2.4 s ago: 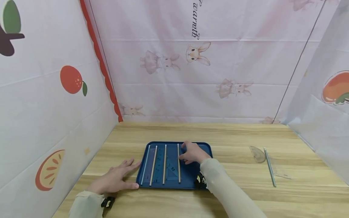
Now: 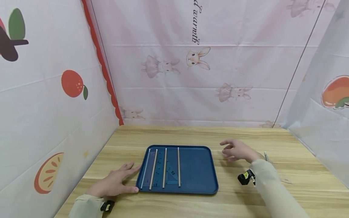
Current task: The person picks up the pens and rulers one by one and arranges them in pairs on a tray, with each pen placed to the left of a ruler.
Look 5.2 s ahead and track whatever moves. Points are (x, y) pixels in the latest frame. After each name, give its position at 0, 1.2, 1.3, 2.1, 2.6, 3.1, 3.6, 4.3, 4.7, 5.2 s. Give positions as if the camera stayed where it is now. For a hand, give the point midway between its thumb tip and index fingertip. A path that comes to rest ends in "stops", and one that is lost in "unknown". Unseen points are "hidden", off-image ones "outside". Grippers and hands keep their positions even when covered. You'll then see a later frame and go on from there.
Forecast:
clear plastic protractor: hidden (257, 157) (256, 157) (248, 156) (244, 156) (243, 157) (240, 157) (239, 158) (236, 157) (229, 156)
right hand: (219, 148) (252, 153) (253, 155) (246, 155) (244, 157) (242, 157) (240, 157) (238, 153) (236, 151) (228, 150)

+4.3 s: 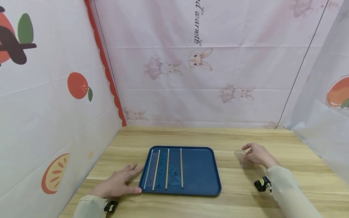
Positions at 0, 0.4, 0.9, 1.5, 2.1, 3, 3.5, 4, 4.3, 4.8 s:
clear plastic protractor: (242, 159) (238, 158) (231, 157) (222, 156) (214, 157) (202, 159) (195, 160) (190, 162) (188, 164) (187, 165)
right hand: (241, 154) (239, 152) (231, 150) (222, 150) (215, 150) (201, 153) (195, 153) (190, 155) (188, 156) (188, 159)

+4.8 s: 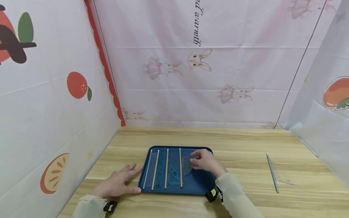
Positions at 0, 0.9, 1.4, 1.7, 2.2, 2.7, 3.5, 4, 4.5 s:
right hand: (188, 158) (191, 159) (196, 154) (202, 150) (216, 145) (236, 144) (263, 151) (265, 158) unknown

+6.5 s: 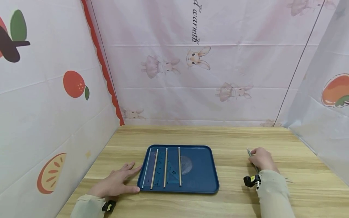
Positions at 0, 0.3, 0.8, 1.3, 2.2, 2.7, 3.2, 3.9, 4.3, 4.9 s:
teal pencil: hidden (249, 166) (243, 166) (237, 164) (226, 160) (220, 159) (212, 162) (204, 166) (199, 169) (197, 170)

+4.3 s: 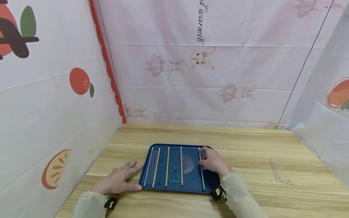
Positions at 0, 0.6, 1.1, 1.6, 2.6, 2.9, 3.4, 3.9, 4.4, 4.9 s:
right hand: (197, 156) (193, 158) (192, 159) (192, 158) (203, 156) (213, 154) (234, 151) (257, 157) (267, 163) (271, 164)

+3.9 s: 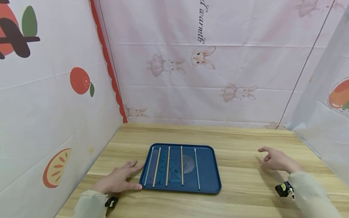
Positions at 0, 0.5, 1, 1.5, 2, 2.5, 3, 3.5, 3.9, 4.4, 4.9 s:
clear triangle ruler: (280, 175) (280, 175) (280, 174) (277, 174) (274, 174) (272, 173) (271, 172) stops
right hand: (257, 157) (268, 163) (271, 164) unknown

